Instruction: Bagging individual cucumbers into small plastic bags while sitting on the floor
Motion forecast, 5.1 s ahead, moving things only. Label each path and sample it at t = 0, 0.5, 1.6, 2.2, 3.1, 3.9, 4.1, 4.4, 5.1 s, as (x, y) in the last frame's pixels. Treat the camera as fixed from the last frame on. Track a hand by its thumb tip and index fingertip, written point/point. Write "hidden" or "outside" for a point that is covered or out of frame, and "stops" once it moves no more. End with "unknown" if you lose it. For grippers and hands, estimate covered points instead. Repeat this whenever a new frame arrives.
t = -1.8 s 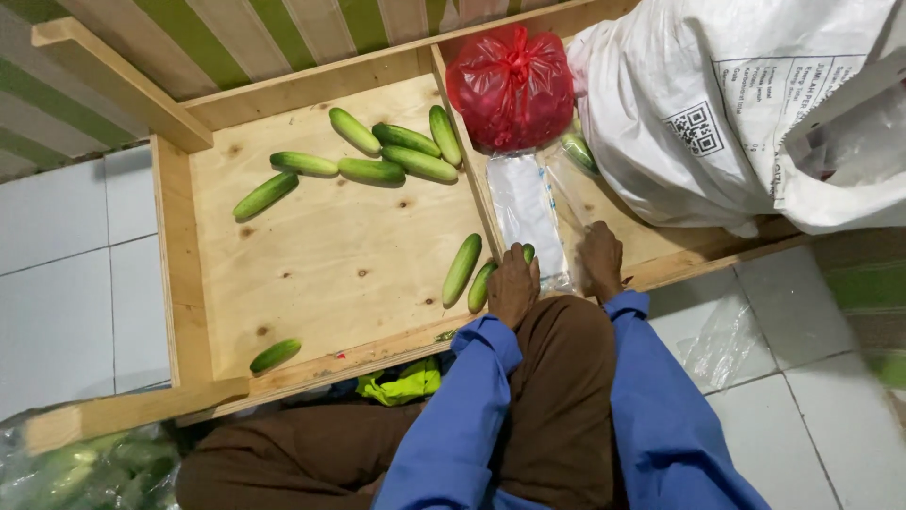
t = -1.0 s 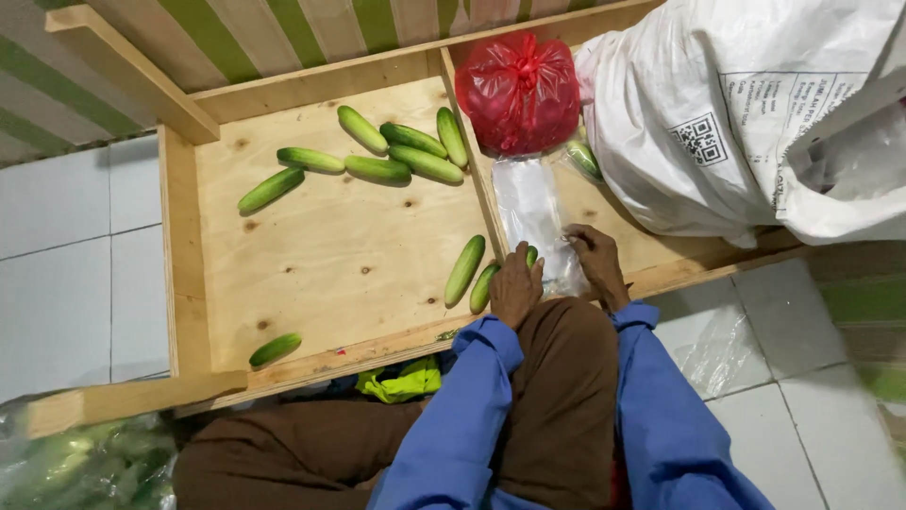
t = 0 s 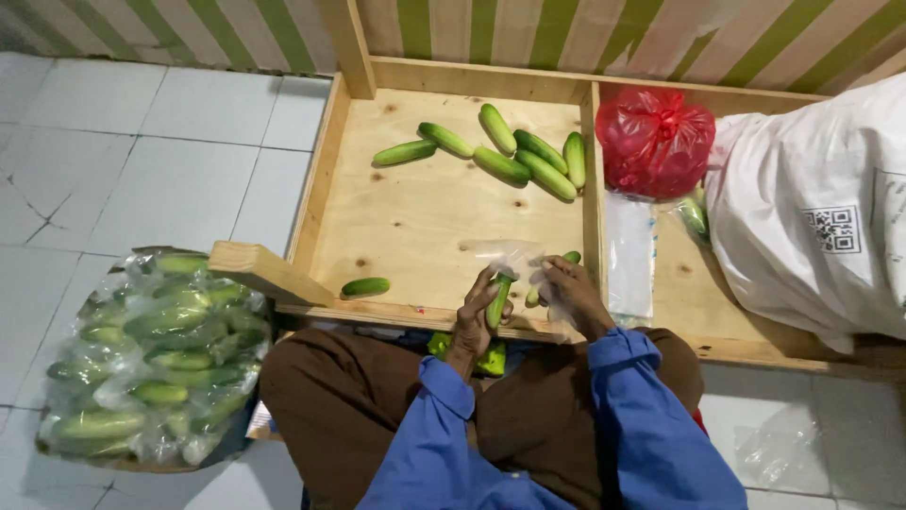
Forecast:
small green cucumber: (497, 300) (485, 308) (487, 293) (506, 291) (542, 256) (532, 260) (525, 263) (522, 265) (531, 261)
small clear plastic bag: (512, 264) (505, 288) (466, 271) (485, 268) (455, 244) (470, 273) (461, 270) (466, 266) (483, 258)
left hand: (498, 285)/(504, 258) (481, 279)/(495, 276) (474, 269)/(477, 268) (494, 271)/(496, 274) (487, 272)/(487, 258) (498, 283)/(497, 280) (480, 280)/(485, 278) (482, 287)/(482, 279) (479, 277)/(475, 275)
right hand: (544, 262)/(532, 257) (519, 275)/(510, 275) (491, 300)/(494, 281) (502, 304)/(507, 292) (515, 268)/(527, 264) (504, 277)/(522, 270) (498, 282)/(514, 271) (500, 282)/(513, 264) (518, 270)/(525, 257)

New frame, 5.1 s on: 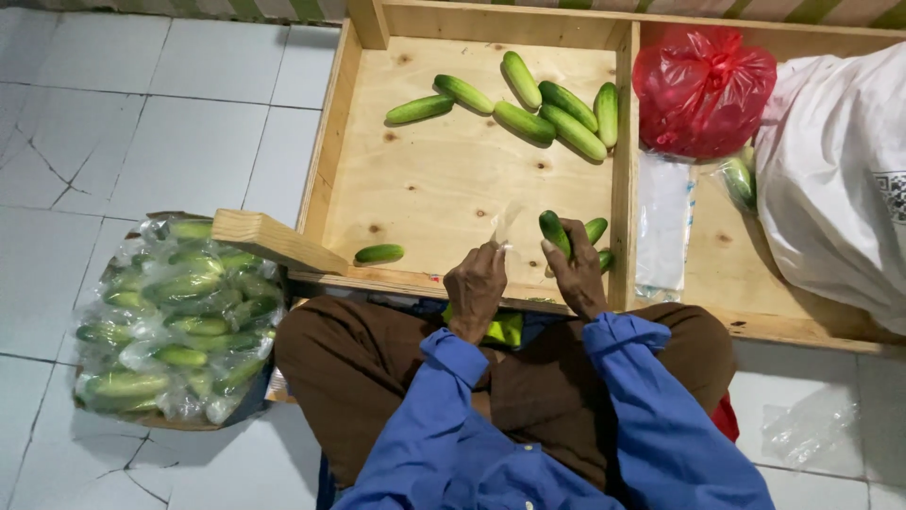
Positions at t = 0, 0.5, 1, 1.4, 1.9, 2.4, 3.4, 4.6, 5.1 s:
small green cucumber: (556, 234) (548, 258) (518, 272) (512, 267) (499, 276) (502, 282) (483, 281) (501, 293) (511, 285)
small clear plastic bag: (504, 229) (497, 260) (507, 263) (510, 257) (503, 260) (508, 265) (506, 267) (505, 285) (514, 279)
left hand: (500, 250)/(495, 248) (489, 240)/(484, 242) (505, 242)/(497, 254) (512, 232)/(511, 245) (494, 236)/(489, 248) (489, 244)/(486, 252) (502, 253)/(495, 249) (519, 273)/(512, 258) (514, 270)/(519, 265)
right hand: (541, 244)/(550, 229) (539, 269)/(555, 242) (510, 281)/(520, 259) (510, 278)/(517, 257) (527, 260)/(527, 258) (535, 264)/(529, 262) (535, 254)/(537, 245) (514, 282)/(522, 264) (529, 266)/(532, 263)

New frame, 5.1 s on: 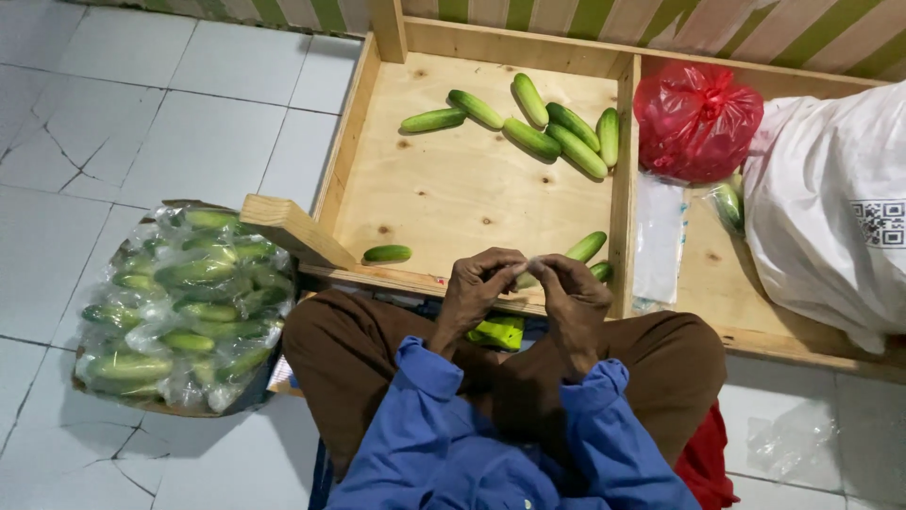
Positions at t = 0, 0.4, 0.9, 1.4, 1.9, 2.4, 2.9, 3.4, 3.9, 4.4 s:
small green cucumber: (521, 280) (514, 287) (505, 295) (496, 302) (500, 295) (516, 286) (482, 290) (481, 290) (489, 281) hidden
small clear plastic bag: (524, 275) (529, 277) (525, 281) (510, 292) (510, 273) (514, 296) (489, 307) (488, 306) (490, 276) (484, 284)
left hand: (523, 267)/(528, 263) (529, 271)/(533, 261) (524, 276)/(524, 259) (521, 276)/(517, 254) (502, 260)/(500, 261) (500, 305)/(506, 317) (505, 310)/(501, 307) (495, 315)/(488, 315) (491, 299)/(491, 304) (480, 286)/(477, 282)
right hand: (538, 263)/(542, 259) (535, 271)/(541, 264) (533, 287)/(541, 267) (525, 282)/(528, 268) (529, 262)/(532, 256) (515, 337)/(512, 327) (507, 356)/(502, 342) (513, 345)/(505, 336) (506, 306)/(498, 300) (483, 278)/(484, 275)

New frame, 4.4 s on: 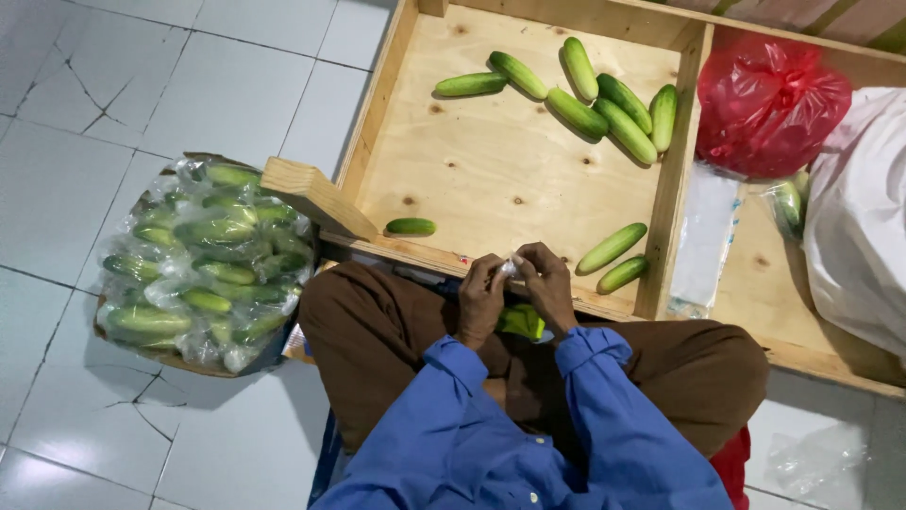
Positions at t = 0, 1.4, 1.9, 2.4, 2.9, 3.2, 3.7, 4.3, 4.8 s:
small green cucumber: hidden hidden hidden hidden hidden (396, 324) (215, 372) (160, 364) (140, 362)
small clear plastic bag: (510, 266) (503, 272) (505, 269) (498, 276) (467, 290) (395, 319) (207, 359) (159, 363) (138, 361)
left hand: (505, 268)/(502, 264) (501, 269)/(494, 262) (504, 270)/(496, 261) (507, 275)/(501, 263) (485, 276)/(480, 260) (433, 286)/(429, 268) (229, 318)/(217, 328) (166, 352)/(162, 371) (161, 367)/(159, 367)
right hand: (510, 260)/(510, 257) (505, 273)/(506, 265) (508, 270)/(511, 265) (510, 272)/(511, 267) (507, 273)/(499, 274) (461, 282)/(448, 280) (302, 336)/(293, 305) (227, 353)/(213, 317) (225, 349)/(213, 340)

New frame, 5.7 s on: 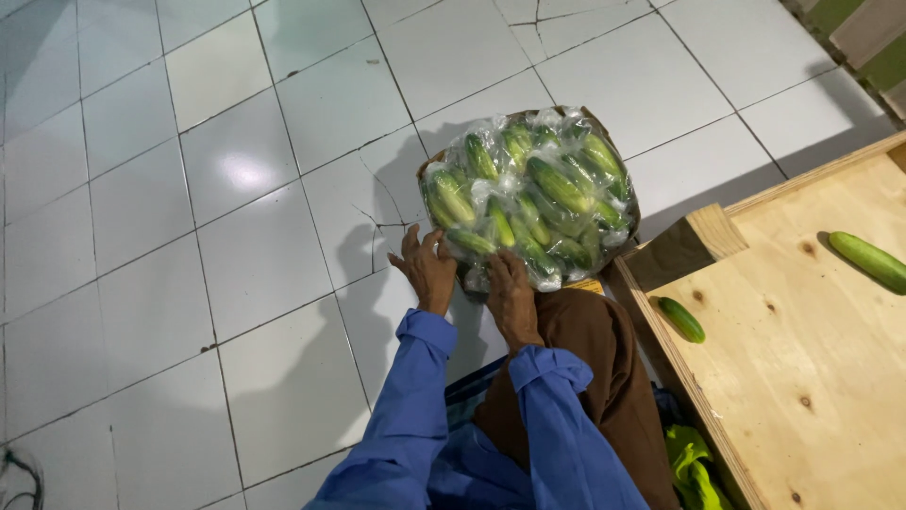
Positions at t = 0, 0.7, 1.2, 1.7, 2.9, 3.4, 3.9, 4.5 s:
small green cucumber: (473, 241) (496, 235) stops
small clear plastic bag: (473, 241) (496, 235) stops
small green cucumber: (681, 319) (681, 319) (681, 319) (681, 319) (732, 370) (770, 434) (760, 422) (746, 440)
neon yellow-green cloth: (692, 465) (692, 465) (692, 465) (692, 465) (692, 465) (692, 465) (665, 441) outside
left hand: (442, 249)/(441, 235) (453, 256)/(452, 242) (593, 323)/(610, 316) (760, 481)/(779, 484) (727, 385)/(729, 366) (781, 436)/(783, 408) (768, 419)/(781, 397) (763, 428)/(767, 414)
right hand: (490, 268)/(495, 253) (519, 278)/(522, 259) (592, 341)/(599, 320) (730, 489)/(741, 471) (760, 447)/(756, 439) (728, 462)/(771, 458) (673, 481)/(681, 476) outside

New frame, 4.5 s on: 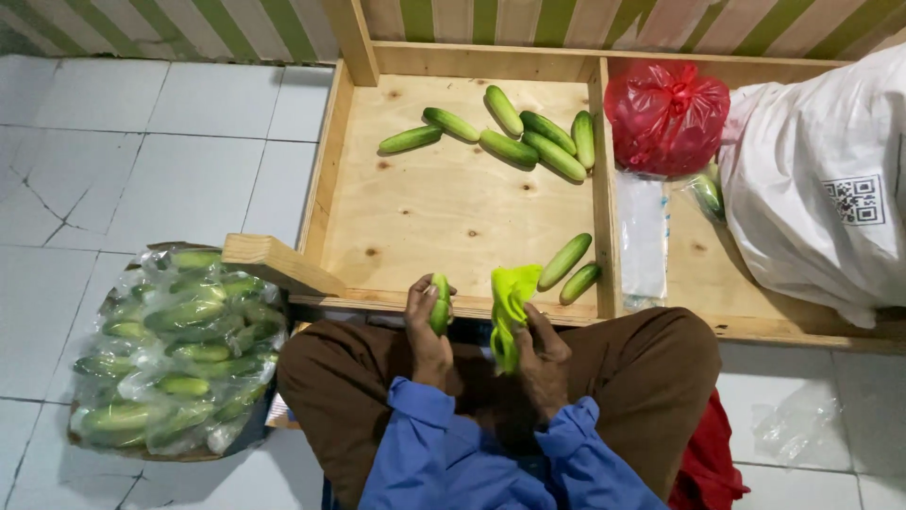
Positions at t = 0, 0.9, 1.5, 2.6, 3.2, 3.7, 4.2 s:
small green cucumber: (439, 303) (463, 328) (483, 349) (486, 344) (479, 348) (486, 338) (494, 328)
neon yellow-green cloth: (511, 309) (486, 317) (498, 314) (502, 297) (487, 312) (480, 316) (520, 289)
left hand: (433, 288)/(434, 277) (480, 318)/(486, 309) (475, 315)/(483, 302) (480, 311)/(492, 308) (463, 306)/(480, 303) (467, 322)/(487, 308) (491, 305)/(498, 297)
right hand: (515, 331)/(522, 307) (505, 348)/(504, 330) (516, 338)/(514, 320) (522, 324)/(521, 304) (507, 341)/(505, 320) (498, 346)/(495, 327) (528, 299)/(534, 287)

